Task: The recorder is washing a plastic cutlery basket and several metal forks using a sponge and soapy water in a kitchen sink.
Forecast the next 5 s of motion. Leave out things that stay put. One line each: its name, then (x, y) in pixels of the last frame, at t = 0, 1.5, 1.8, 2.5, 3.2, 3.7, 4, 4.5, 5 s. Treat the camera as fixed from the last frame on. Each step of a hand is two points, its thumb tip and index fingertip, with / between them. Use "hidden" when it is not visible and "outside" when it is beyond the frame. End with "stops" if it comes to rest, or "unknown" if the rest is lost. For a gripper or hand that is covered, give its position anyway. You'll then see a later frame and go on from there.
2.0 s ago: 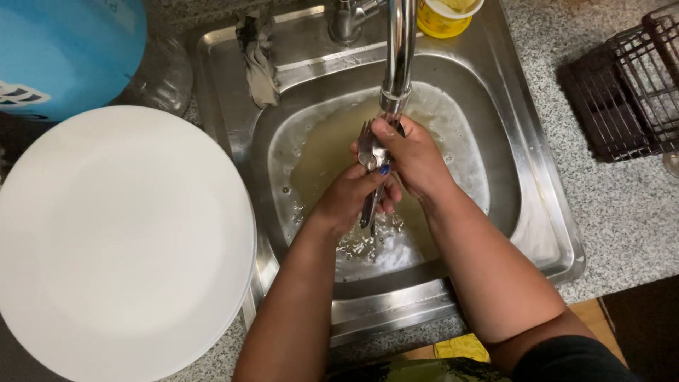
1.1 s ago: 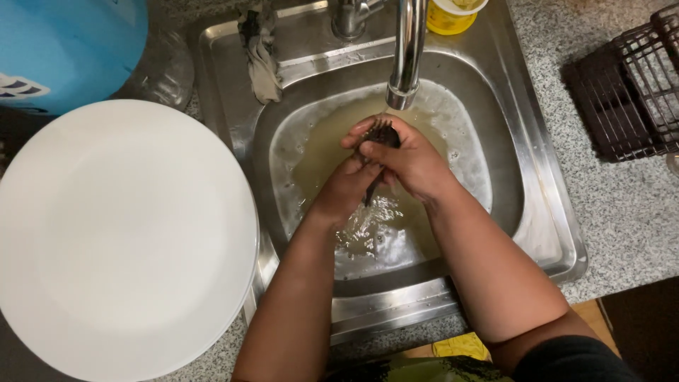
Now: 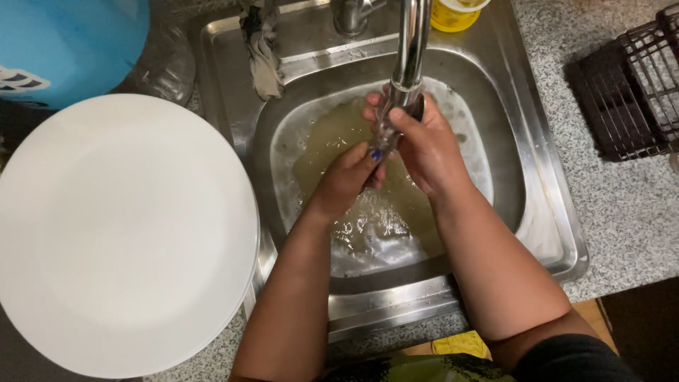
bunch of metal forks: (384, 143) (391, 156) (384, 151) (390, 154) (381, 154) (379, 153) (384, 142) (390, 143) (383, 148)
left hand: (375, 153)/(384, 163) (395, 162)/(403, 160) (385, 148)/(392, 157) (390, 153)/(401, 156) (378, 141)/(394, 149) (379, 142)/(391, 156) (381, 142)/(391, 168) (389, 145)/(397, 165) (387, 143)/(392, 155)
right hand: (389, 115)/(394, 102) (392, 119)/(390, 104) (386, 113)/(381, 102) (382, 134)/(376, 109) (381, 127)/(368, 116) (378, 128)/(370, 123) (381, 124)/(371, 120) (408, 105)/(376, 117) (387, 120)/(372, 102)

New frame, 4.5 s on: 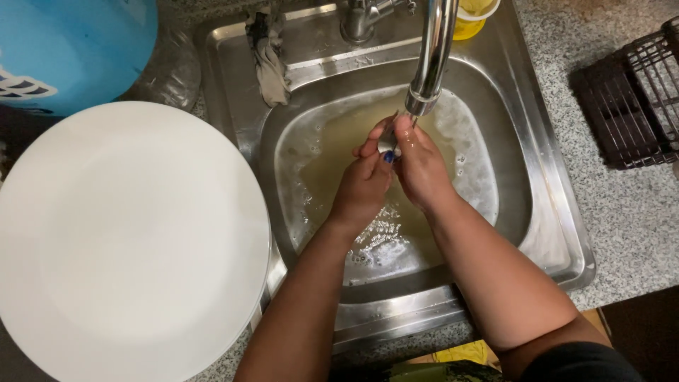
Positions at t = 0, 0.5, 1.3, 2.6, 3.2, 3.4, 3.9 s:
left hand: (386, 156)/(393, 175) (383, 154)/(388, 165) (392, 162)/(397, 173) (396, 163)/(401, 174) (377, 148)/(389, 165) (379, 149)/(393, 158) (389, 166)/(386, 150)
right hand: (403, 118)/(372, 129) (384, 132)/(368, 114) (390, 130)/(379, 120) (412, 123)/(406, 126) (403, 127)/(397, 131) (403, 124)/(395, 121) (382, 136)/(381, 117)

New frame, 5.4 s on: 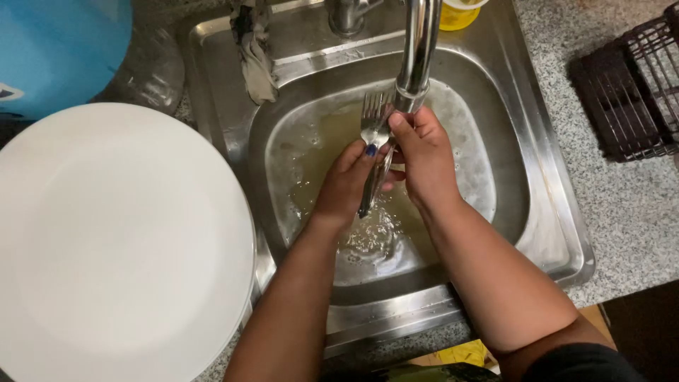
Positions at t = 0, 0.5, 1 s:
left hand: (372, 149)/(382, 153) (358, 146)/(371, 158) (368, 147)/(376, 158)
right hand: (397, 111)/(394, 115) (383, 134)/(383, 124) (375, 132)/(389, 95)

